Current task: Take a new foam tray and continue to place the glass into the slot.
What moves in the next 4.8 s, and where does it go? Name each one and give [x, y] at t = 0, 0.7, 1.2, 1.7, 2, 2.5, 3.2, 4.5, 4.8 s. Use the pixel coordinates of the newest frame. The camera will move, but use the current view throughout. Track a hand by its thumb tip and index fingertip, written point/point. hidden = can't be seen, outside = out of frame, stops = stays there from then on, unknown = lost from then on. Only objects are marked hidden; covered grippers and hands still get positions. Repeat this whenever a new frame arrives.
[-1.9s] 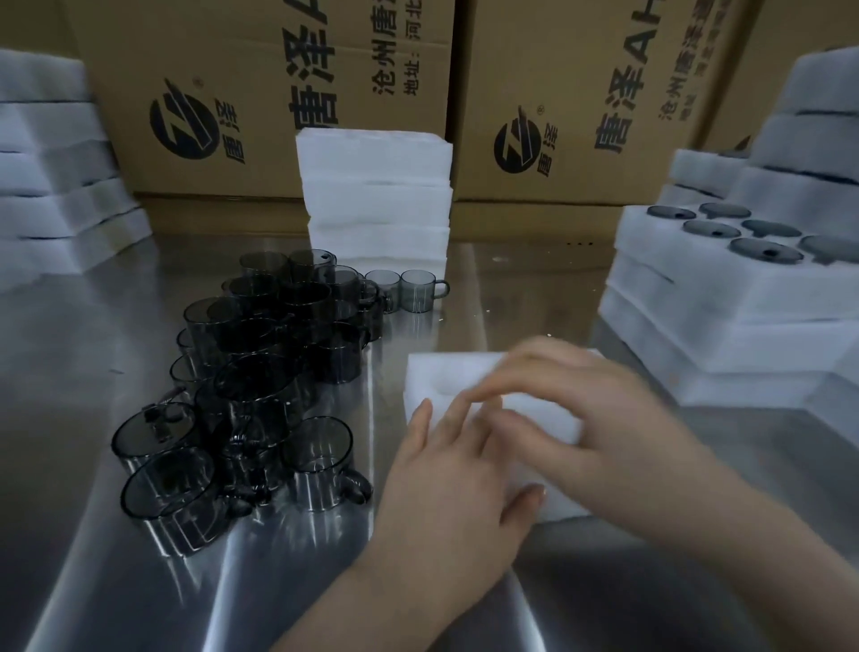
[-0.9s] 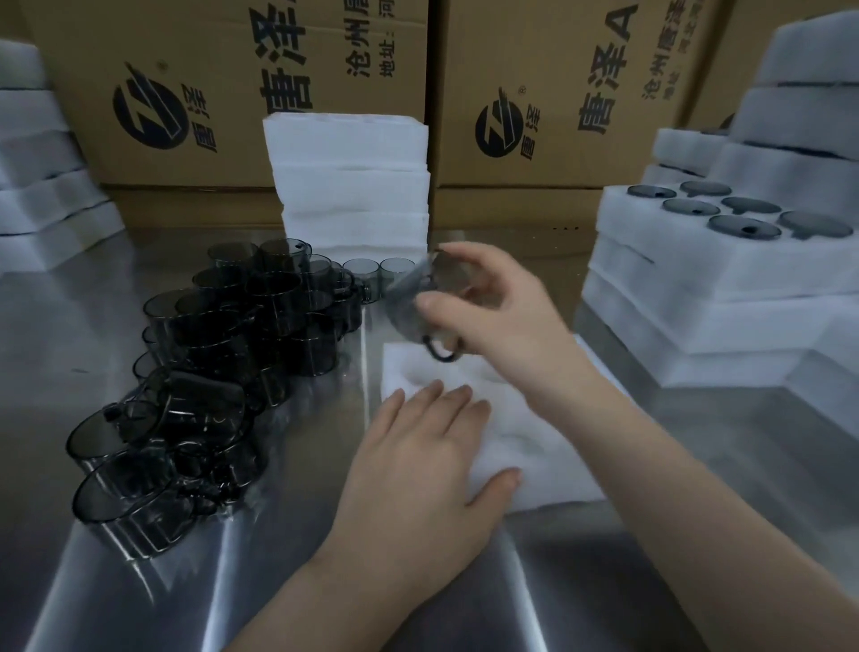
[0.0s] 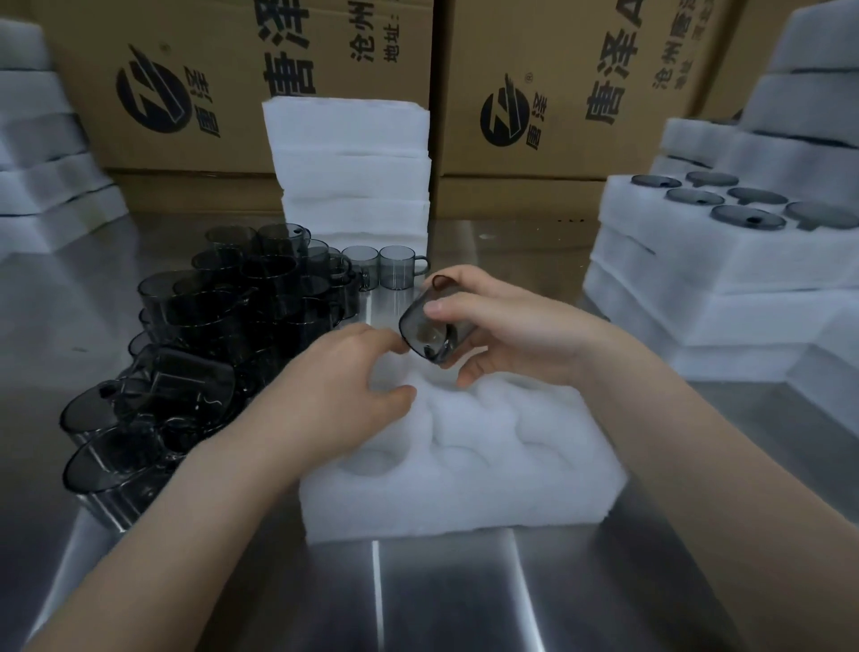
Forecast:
smoky gray glass mug: [438, 323] [443, 301] [438, 277] [445, 301] [451, 304] [435, 274] [449, 304] [416, 275] [403, 275]
left hand: [411, 385]/[412, 343] [471, 337]/[450, 262] [451, 299]/[436, 257] [468, 338]/[456, 264] [475, 336]/[463, 271] [464, 306]/[418, 248] [473, 342]/[451, 279] [453, 300]/[415, 238] [436, 274]/[410, 251]
right hand: [419, 307]/[416, 296] [435, 274]/[457, 282] [466, 268]/[434, 254] [431, 300]/[457, 284] [467, 258]/[467, 286] [476, 261]/[435, 263] [465, 259]/[478, 290] [448, 275]/[450, 308] [453, 279]/[427, 294]

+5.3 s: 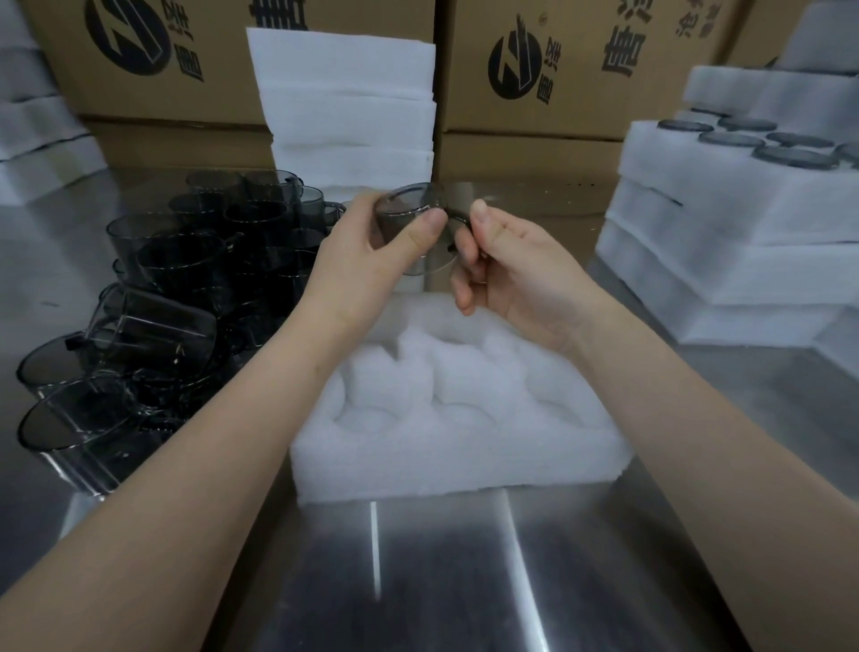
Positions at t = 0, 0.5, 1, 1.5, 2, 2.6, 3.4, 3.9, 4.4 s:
smoky gray glass mug: [415, 230] [424, 221] [459, 239] [450, 237] [464, 232] [463, 234] [459, 231] [436, 221] [403, 264]
left hand: [443, 213]/[423, 210] [447, 260]/[415, 194] [467, 288]/[460, 196] [469, 287]/[459, 182] [463, 287]/[459, 191] [460, 283]/[464, 181] [477, 277]/[451, 167] [402, 194]/[404, 161] [334, 230]/[355, 217]
right hand: [469, 206]/[473, 256] [468, 213]/[466, 212] [441, 236]/[471, 231] [473, 200]/[441, 192] [484, 184]/[432, 213] [490, 187]/[445, 204] [489, 198]/[451, 219] [423, 256]/[445, 178] [380, 220]/[413, 231]

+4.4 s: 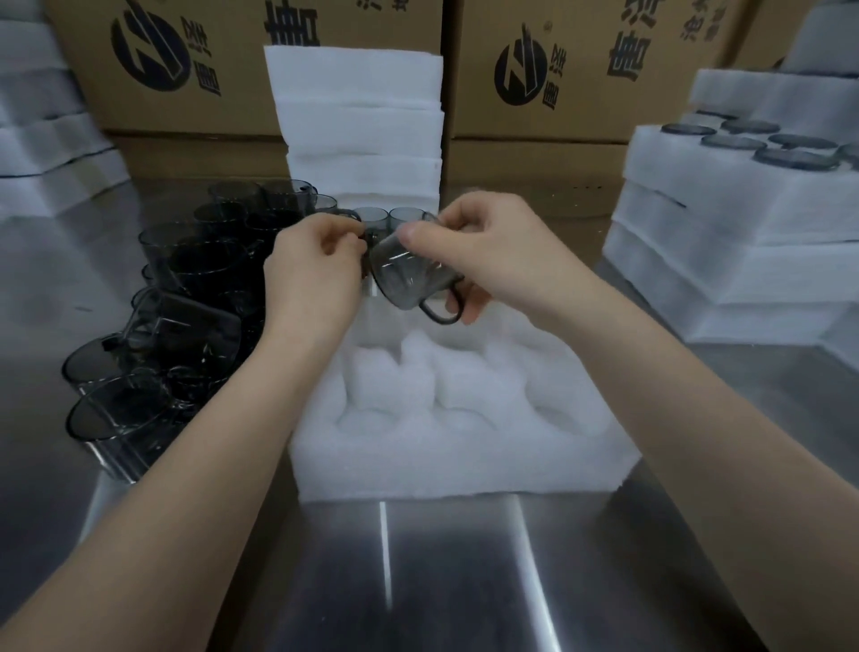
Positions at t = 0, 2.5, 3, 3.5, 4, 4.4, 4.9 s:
smoky gray glass mug: [415, 268] [380, 331] stops
smoky gray glass mug: [187, 335] [194, 325] [405, 201] [406, 264] [420, 276] [424, 268] [418, 268]
right hand: [394, 226]/[424, 237] [160, 342]/[175, 318] [413, 196]/[421, 156] [416, 249]/[409, 236] [414, 256]/[439, 247] [445, 225]/[437, 242] [414, 283]/[428, 246]

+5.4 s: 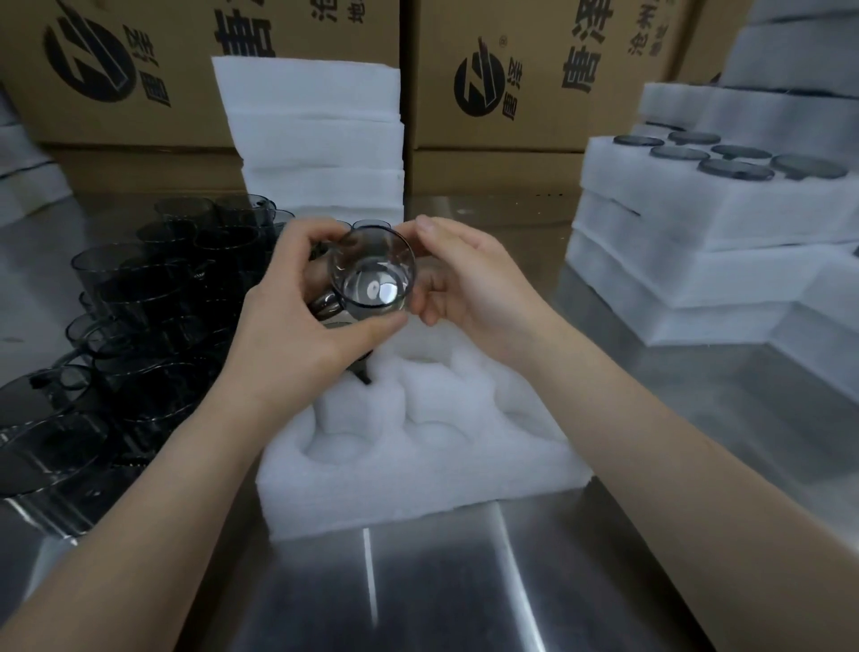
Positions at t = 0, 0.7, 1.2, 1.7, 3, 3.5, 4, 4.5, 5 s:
smoky gray glass mug: [370, 270] [376, 284] [386, 268] [393, 278] [365, 287] [367, 273] [382, 277] [393, 284] [393, 281]
left hand: [411, 320]/[362, 236] [393, 320]/[378, 235] [404, 309]/[382, 235] [404, 322]/[391, 242] [394, 325]/[391, 240] [385, 323]/[383, 215] [397, 306]/[386, 232] [412, 329]/[404, 229] [417, 325]/[398, 224]
right hand: [415, 225]/[384, 245] [387, 276]/[384, 252] [410, 241]/[379, 244] [388, 257]/[410, 262] [400, 255]/[399, 269] [406, 254]/[425, 292] [436, 247]/[424, 279] [417, 249]/[433, 300] [432, 244]/[432, 273]

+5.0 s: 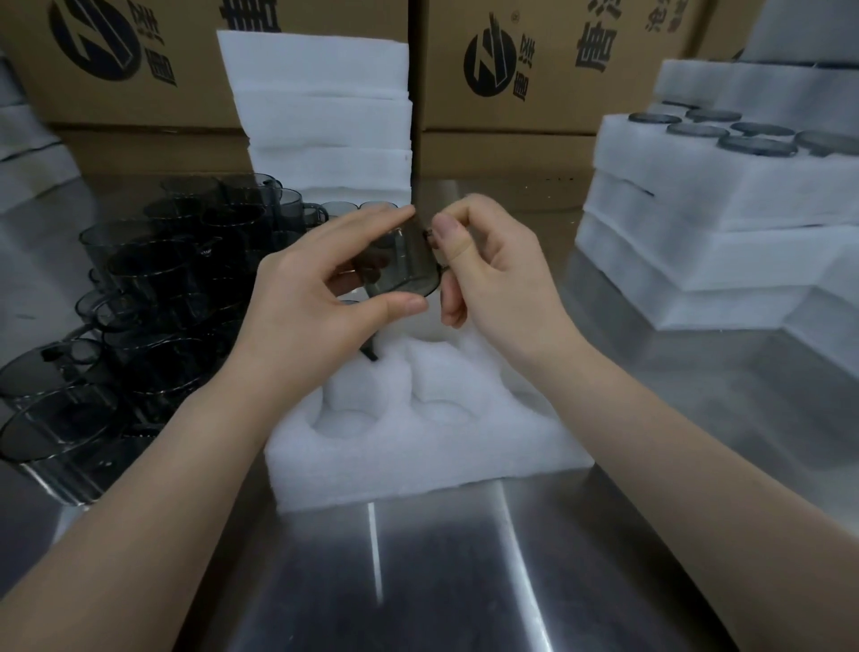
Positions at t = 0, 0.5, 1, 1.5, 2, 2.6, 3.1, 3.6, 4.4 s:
smoky gray glass mug: [400, 257] [377, 236] [423, 242] [416, 258] [428, 249] [425, 253] [443, 250] [433, 259] [413, 253]
left hand: [424, 301]/[405, 197] [392, 248]/[370, 183] [440, 288]/[408, 176] [451, 293]/[423, 190] [445, 296]/[441, 183] [444, 300]/[428, 188] [447, 311]/[449, 180] [457, 313]/[444, 198] [424, 295]/[417, 192]
right hand: [440, 219]/[439, 250] [450, 207]/[406, 217] [429, 230]/[410, 198] [414, 240]/[407, 215] [449, 194]/[413, 188] [446, 201]/[398, 241] [447, 194]/[368, 236] [440, 214]/[399, 226] [442, 228]/[432, 222]

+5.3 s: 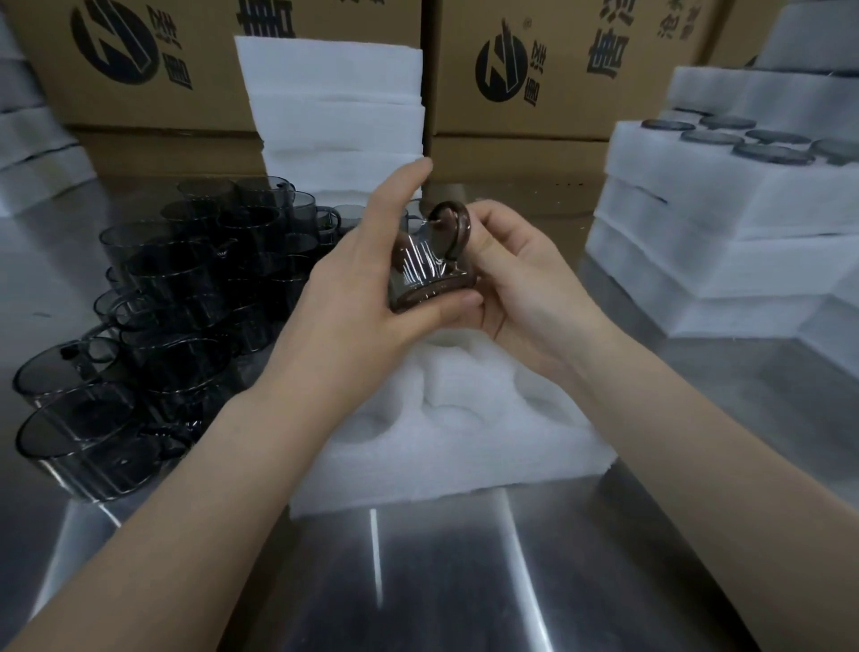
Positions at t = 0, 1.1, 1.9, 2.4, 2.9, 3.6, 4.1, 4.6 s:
smoky gray glass mug: [429, 263] [415, 277] [437, 279] [434, 307] [442, 315] [440, 324] stops
left hand: [489, 296]/[438, 153] [391, 211]/[423, 258] [356, 232]/[388, 217] [384, 270]/[410, 265] [386, 272]/[415, 272] [363, 260]/[356, 255] [332, 274]/[328, 283] [312, 261]/[316, 253]
right hand: [454, 216]/[442, 232] [431, 221]/[407, 284] [454, 248]/[429, 217] [412, 312]/[401, 269] [436, 328]/[406, 276] [436, 346]/[409, 309] [430, 343]/[404, 306] [427, 343]/[401, 307]

